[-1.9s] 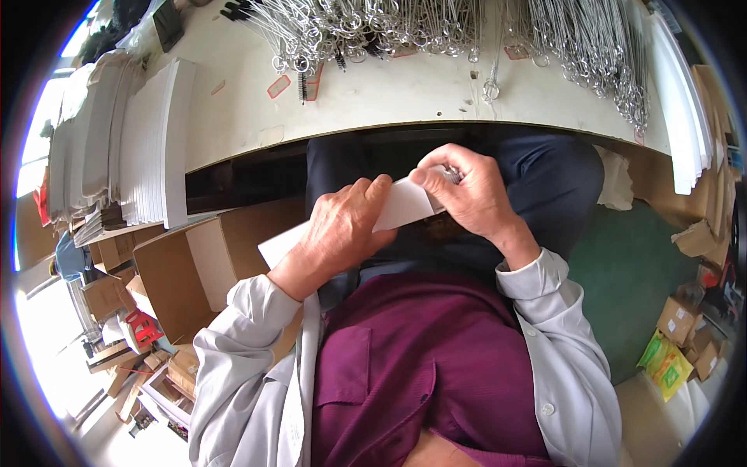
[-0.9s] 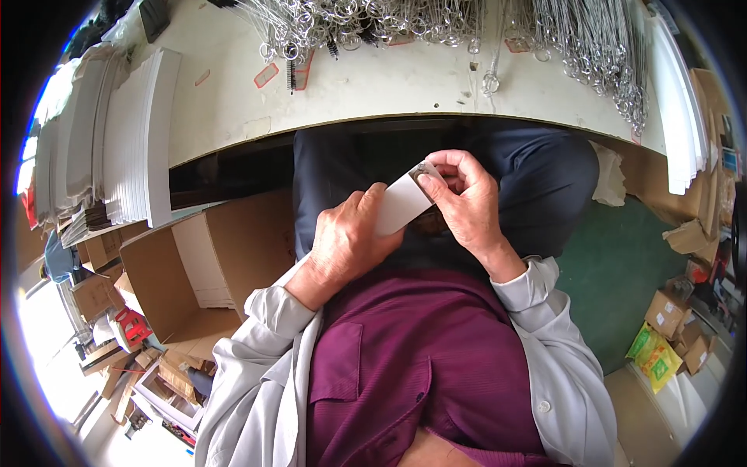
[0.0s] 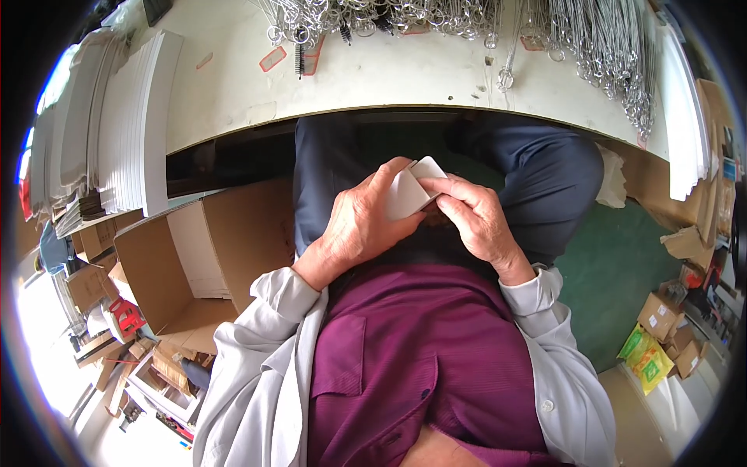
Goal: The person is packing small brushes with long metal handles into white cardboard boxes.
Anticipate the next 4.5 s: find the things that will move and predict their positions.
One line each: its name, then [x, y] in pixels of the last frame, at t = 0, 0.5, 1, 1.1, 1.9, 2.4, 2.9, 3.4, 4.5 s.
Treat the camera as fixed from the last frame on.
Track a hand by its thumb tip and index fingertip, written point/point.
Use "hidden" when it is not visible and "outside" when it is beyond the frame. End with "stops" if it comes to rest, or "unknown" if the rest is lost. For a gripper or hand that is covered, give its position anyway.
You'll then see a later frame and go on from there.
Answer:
long white cardboard box: [403, 196] [402, 195] [402, 197] [402, 197] [402, 202] [403, 206] [393, 201] [393, 197] [168, 143]
left hand: [418, 216]/[408, 162] [416, 211]/[411, 162] [415, 210]/[409, 166] [415, 210]/[409, 167] [414, 216]/[398, 177] [415, 220]/[399, 182] [407, 214]/[391, 174] [412, 208]/[395, 168] [198, 138]/[189, 131]
right hand: [437, 196]/[420, 188] [435, 189]/[426, 164] [431, 185]/[420, 178] [429, 187]/[421, 178] [422, 182]/[420, 187] [423, 185]/[424, 193] [401, 206]/[403, 166] [410, 194]/[409, 164] [392, 181]/[386, 174]

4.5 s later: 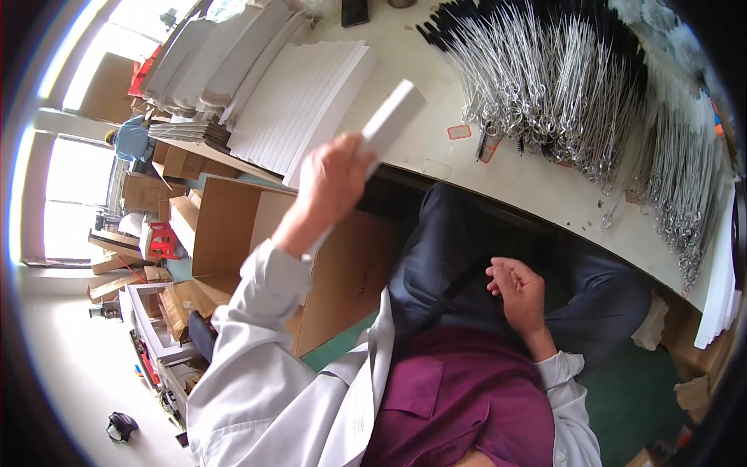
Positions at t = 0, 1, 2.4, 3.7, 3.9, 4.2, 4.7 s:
long white cardboard box: [364, 146] [364, 122] stops
flat white cardboard box blank: hidden [731, 268] [541, 233] [490, 235] [487, 239] [490, 247] [486, 268]
left hand: [369, 154]/[362, 143] [428, 135]/[426, 118] [558, 268]/[598, 237] [519, 258]/[548, 229] [512, 263]/[544, 234] [512, 272]/[543, 244] [508, 291]/[528, 264]
right hand: [497, 267]/[492, 260] [695, 321]/[714, 315] [572, 298]/[594, 261] [559, 276]/[572, 261] [560, 280]/[563, 269] [566, 283]/[552, 282] [549, 294]/[571, 265]

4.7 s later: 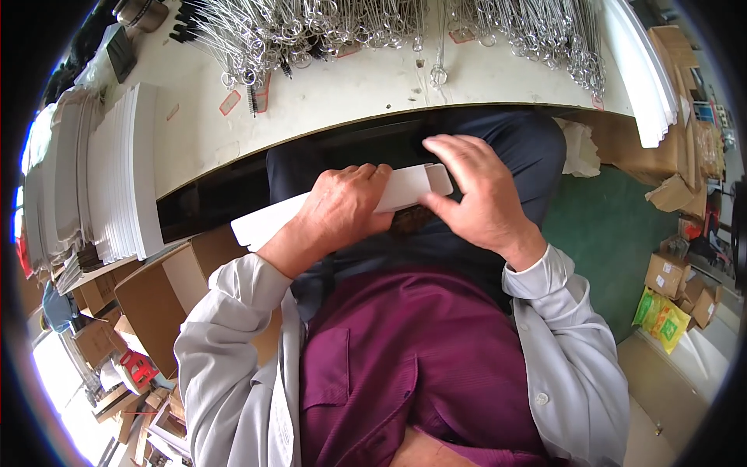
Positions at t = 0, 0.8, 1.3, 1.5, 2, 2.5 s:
flat white cardboard box blank: [341, 207] [360, 200] [368, 178] [362, 145] [348, 101] [342, 108]
left hand: [385, 211]/[387, 173] [384, 220]/[385, 177] [353, 212]/[352, 152] [348, 180]/[348, 118] [338, 127]/[333, 75] [343, 138]/[332, 87]
right hand: [426, 189]/[432, 145] [407, 214]/[405, 167] [432, 191]/[427, 142] [436, 159]/[428, 108] [416, 104]/[401, 67] [408, 121]/[390, 75]

